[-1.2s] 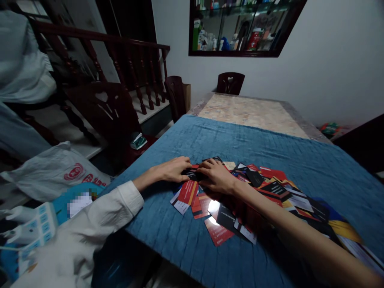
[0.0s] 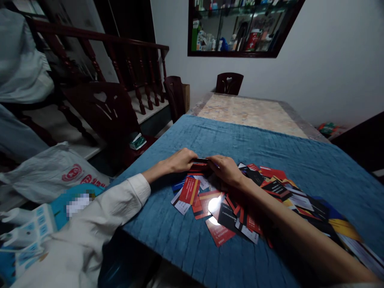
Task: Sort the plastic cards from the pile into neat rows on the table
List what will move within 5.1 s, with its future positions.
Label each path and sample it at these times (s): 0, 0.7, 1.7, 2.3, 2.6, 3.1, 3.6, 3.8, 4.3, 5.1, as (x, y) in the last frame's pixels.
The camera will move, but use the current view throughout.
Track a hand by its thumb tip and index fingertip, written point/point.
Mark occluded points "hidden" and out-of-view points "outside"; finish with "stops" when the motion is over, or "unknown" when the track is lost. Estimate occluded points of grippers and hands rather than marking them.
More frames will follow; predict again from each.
black card with white text: (200, 161) (215, 147) (222, 129) (225, 125) (220, 128) (218, 124) (218, 126) (218, 126) stops
left hand: (192, 162)/(196, 166) (204, 150)/(209, 153) (218, 131)/(218, 130) (215, 123)/(215, 127) (214, 127)/(215, 128) (212, 128)/(217, 124) (213, 130)/(216, 128) (211, 129)/(214, 128) stops
right hand: (209, 162)/(204, 162) (224, 151)/(217, 146) (223, 134)/(225, 125) (228, 132)/(226, 126) (225, 133)/(222, 127) (221, 129)/(219, 124) (220, 131)/(218, 126) stops

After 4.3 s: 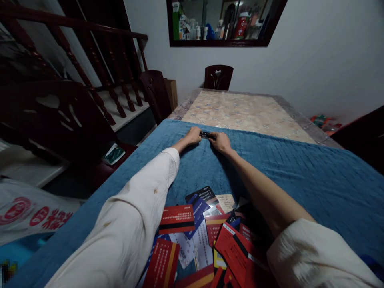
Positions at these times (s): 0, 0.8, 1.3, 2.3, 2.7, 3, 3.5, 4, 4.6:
red card with white text: (176, 218) (176, 218) (176, 218) (176, 219) (178, 218) (182, 213) (186, 202) (189, 197) (188, 192)
left hand: (198, 138)/(202, 138) (197, 137)/(201, 135) (197, 154)/(202, 151) (178, 201)/(181, 207) (179, 204)/(183, 210) (180, 203)/(182, 210) (180, 190)/(182, 197) (177, 201)/(188, 193) (179, 194)/(187, 180)
right hand: (209, 139)/(207, 136) (210, 140)/(205, 135) (211, 155)/(205, 150) (183, 231)/(183, 215) (182, 229)/(185, 221) (188, 218)/(191, 219) (201, 199)/(197, 200) (202, 197)/(194, 189) (203, 205)/(191, 183)

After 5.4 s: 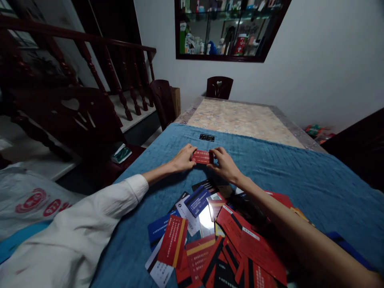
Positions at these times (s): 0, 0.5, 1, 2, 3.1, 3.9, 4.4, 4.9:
left hand: (194, 163)/(198, 153) (197, 156)/(198, 150) (196, 157)/(199, 150) (196, 156)/(198, 154) (193, 164)/(196, 157) (193, 188)/(193, 184) (201, 214)/(199, 197) (193, 207)/(195, 197)
right hand: (208, 165)/(206, 152) (207, 158)/(208, 149) (207, 159)/(207, 152) (205, 157)/(208, 153) (210, 160)/(207, 151) (204, 215)/(192, 194) (205, 210)/(198, 194) (204, 209)/(197, 193)

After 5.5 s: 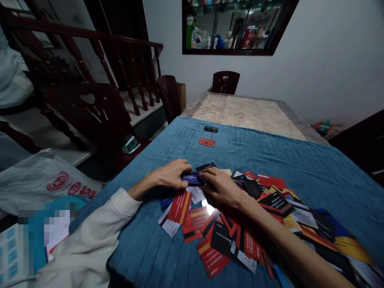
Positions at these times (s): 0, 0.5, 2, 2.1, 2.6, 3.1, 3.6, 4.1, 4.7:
blue card with white text: (193, 179) (199, 172) (205, 167) (204, 168) (201, 169) (202, 171) (202, 167) (204, 158) (205, 149)
left hand: (185, 184)/(191, 178) (191, 174)/(195, 176) (195, 167)/(199, 159) (196, 167)/(199, 160) (195, 170)/(196, 166) (194, 170)/(196, 164) (194, 174)/(198, 159) (195, 163)/(200, 153) (197, 153)/(202, 148)
right hand: (202, 186)/(196, 178) (208, 173)/(201, 174) (211, 159)/(201, 159) (206, 161)/(198, 161) (205, 173)/(201, 168) (209, 181)/(202, 167) (208, 176)/(205, 161) (212, 165)/(208, 154) (210, 156)/(210, 151)

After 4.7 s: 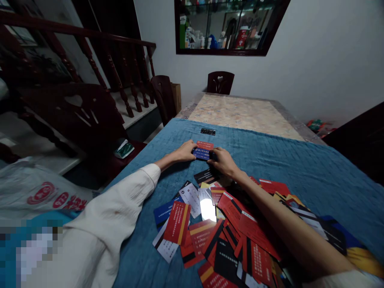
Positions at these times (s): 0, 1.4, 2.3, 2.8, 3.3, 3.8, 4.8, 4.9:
red card with gold emblem: (256, 231) (256, 231) (256, 231) (256, 231) (256, 231) (243, 222) (236, 197) (237, 197)
left hand: (194, 158)/(199, 152) (194, 156)/(195, 155) (190, 165)/(195, 159) (212, 195)/(220, 185) (247, 242)/(258, 232) (230, 220)/(233, 216) (216, 191)/(229, 194) (217, 189)/(229, 192)
right hand: (209, 161)/(208, 156) (208, 159)/(208, 156) (221, 170)/(216, 167) (223, 191)/(218, 188) (263, 218)/(254, 211) (247, 232)/(238, 211) (244, 202)/(237, 201) (244, 200)/(238, 199)

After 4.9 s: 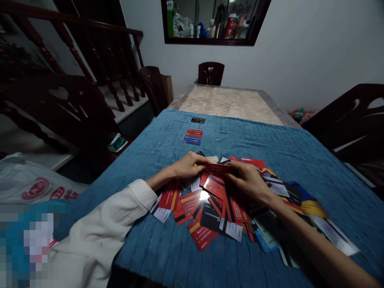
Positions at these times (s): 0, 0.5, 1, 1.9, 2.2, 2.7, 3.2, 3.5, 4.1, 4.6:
red card with gold emblem: (218, 168) (218, 166) (218, 164) (227, 170) (226, 171) (223, 172) (221, 169) (219, 161) (215, 143) (213, 143)
left hand: (203, 167)/(214, 169) (204, 167)/(213, 169) (205, 169)/(215, 170) (212, 170)/(218, 168) (215, 165)/(220, 163) (212, 168)/(217, 165) (211, 166)/(215, 161) (209, 162)/(212, 154) (207, 148)/(209, 141) (203, 147)/(204, 145)
right hand: (225, 173)/(221, 173) (226, 170)/(225, 172) (228, 167)/(224, 166) (234, 165)/(226, 159) (227, 164)/(222, 159) (227, 175)/(224, 167) (230, 178)/(225, 166) (229, 168)/(221, 158) (222, 149)/(219, 145) (218, 147)/(216, 146)

